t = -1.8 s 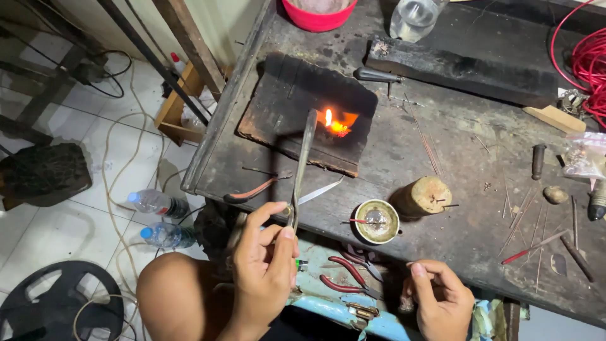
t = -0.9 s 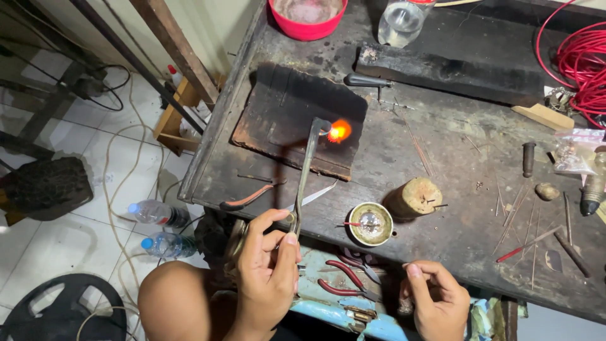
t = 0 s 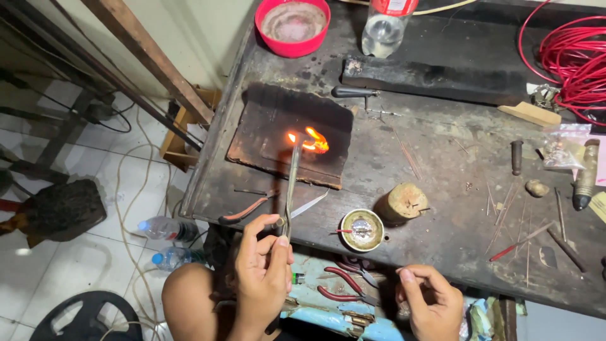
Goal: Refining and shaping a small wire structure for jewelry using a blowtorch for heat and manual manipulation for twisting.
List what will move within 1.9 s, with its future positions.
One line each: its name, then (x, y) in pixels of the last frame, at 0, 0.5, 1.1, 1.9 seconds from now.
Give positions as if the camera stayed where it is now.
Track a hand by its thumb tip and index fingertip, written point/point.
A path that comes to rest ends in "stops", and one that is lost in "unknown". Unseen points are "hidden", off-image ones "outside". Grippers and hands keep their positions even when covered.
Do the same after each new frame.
metal blowtorch: (289, 199) (194, 193) (183, 100) (207, 132)
left hand: (283, 244)/(276, 219) (209, 251)/(191, 227) (187, 124)/(181, 117) (203, 154)/(203, 149)
right hand: (404, 277)/(401, 276) (405, 276)/(400, 275) (382, 281)/(381, 281) (375, 292)/(376, 294)

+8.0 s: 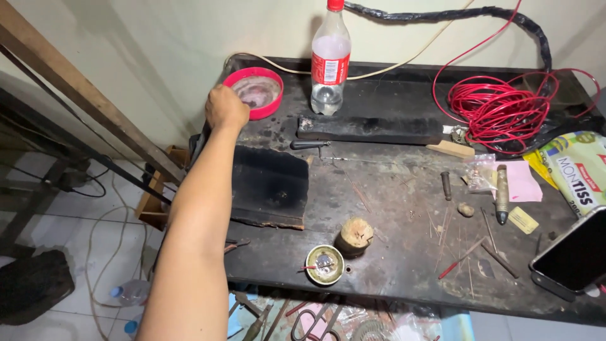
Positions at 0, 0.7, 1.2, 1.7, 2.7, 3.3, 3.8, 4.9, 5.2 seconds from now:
small copper wire ornament: (252, 103) hidden hidden (268, 204) (384, 293) (378, 292) (367, 305) (357, 315) (357, 313)
steel tweezers: hidden hidden hidden (248, 210) (296, 275) (265, 267) stops
left hand: (233, 104)/(225, 96) (240, 73)/(242, 71) (245, 115)/(247, 115) (238, 219)/(240, 209) (286, 286)/(290, 275) (339, 297)/(330, 255) (353, 315)/(355, 306) (349, 324)/(349, 323) (350, 321)/(352, 322)

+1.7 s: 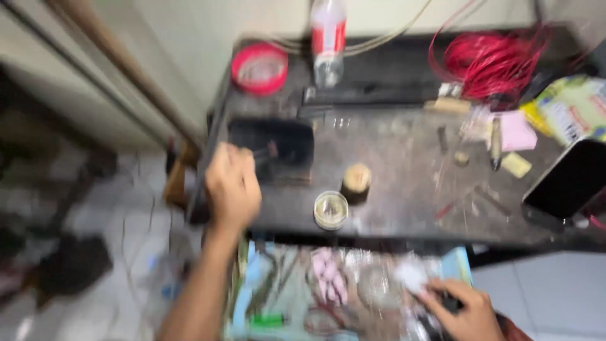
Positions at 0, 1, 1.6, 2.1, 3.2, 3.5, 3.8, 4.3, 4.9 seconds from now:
small copper wire ornament: (272, 149) (372, 222) (366, 223) (357, 230) (349, 241) (350, 240) (353, 238) (365, 224) (353, 236)
steel tweezers: (256, 154) (297, 211) (272, 211) stops
left hand: (248, 160)/(250, 154) (290, 218)/(293, 210) (336, 232)/(327, 197) (344, 235)/(346, 227) (343, 249)/(343, 247) (344, 247)/(345, 247) (348, 241)/(351, 242) (351, 230)/(354, 229) (345, 243)/(346, 242)
right hand: (426, 302)/(430, 289) (376, 236)/(378, 214) (370, 237)/(374, 218) (360, 246)/(363, 230) (356, 248)/(355, 240) (357, 248)/(356, 241) (359, 236)/(355, 235) (368, 229)/(370, 219) (360, 243)/(360, 234)

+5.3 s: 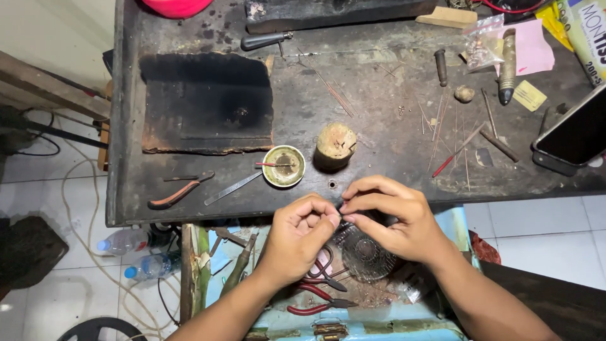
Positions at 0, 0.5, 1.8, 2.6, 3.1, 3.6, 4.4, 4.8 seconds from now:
small copper wire ornament: (340, 210) (340, 211) (339, 214) (337, 208) (340, 210) (353, 188) (342, 209) (343, 201)
left hand: (333, 223)/(335, 222) (337, 216)/(338, 216) (333, 221)/(332, 220) (330, 224)/(332, 220) (333, 223)/(336, 222) (328, 203)/(328, 198) (332, 218)/(333, 209) (328, 221)/(330, 221)
right hand: (351, 221)/(348, 211) (347, 211)/(343, 210) (347, 222)/(344, 212) (347, 222)/(343, 215) (349, 222)/(343, 214) (361, 195)/(356, 181) (347, 218)/(345, 206) (352, 211)/(344, 204)

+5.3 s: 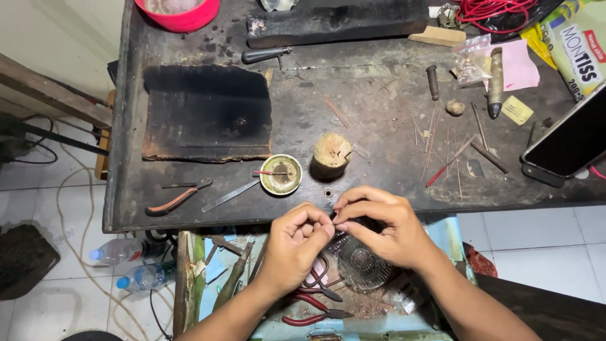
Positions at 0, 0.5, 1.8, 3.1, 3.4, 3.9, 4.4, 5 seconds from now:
small copper wire ornament: (334, 217) (334, 214) (354, 200) stops
left hand: (329, 232)/(330, 233) (330, 229)/(330, 230) (322, 213)/(323, 213) stops
right hand: (344, 230)/(340, 223) (345, 227)/(341, 221) (517, 168)/(570, 157) (552, 170)/outside (567, 173)/outside (578, 164)/outside (571, 139)/outside (592, 156)/outside

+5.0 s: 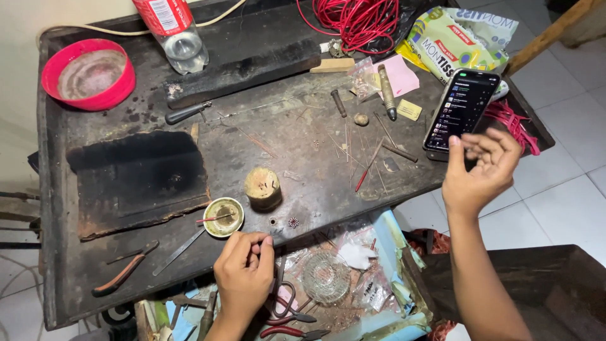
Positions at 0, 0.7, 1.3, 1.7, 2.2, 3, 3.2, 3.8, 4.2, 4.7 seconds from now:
small copper wire ornament: (293, 222) (293, 222) (284, 232) (292, 228) (271, 248) (281, 260) (282, 260) (285, 241) (288, 240) (294, 238)
left hand: (267, 242)/(268, 242) (267, 245)/(266, 244) (271, 249)/(267, 237) (256, 243)/(258, 234) (259, 274)/(245, 255) (272, 275)/(259, 262) (270, 276)/(258, 263) (261, 267)/(252, 255) (266, 268)/(257, 254) (268, 267)/(264, 258)
right hand: (456, 139)/(489, 132) (337, 229)/(345, 229) (287, 231)/(279, 230) (293, 234)/(288, 228) (274, 258)/(270, 253) (290, 266)/(296, 234) (289, 268)/(290, 249) (289, 251)/(290, 245) (292, 250)/(301, 223) (294, 245)/(299, 236)

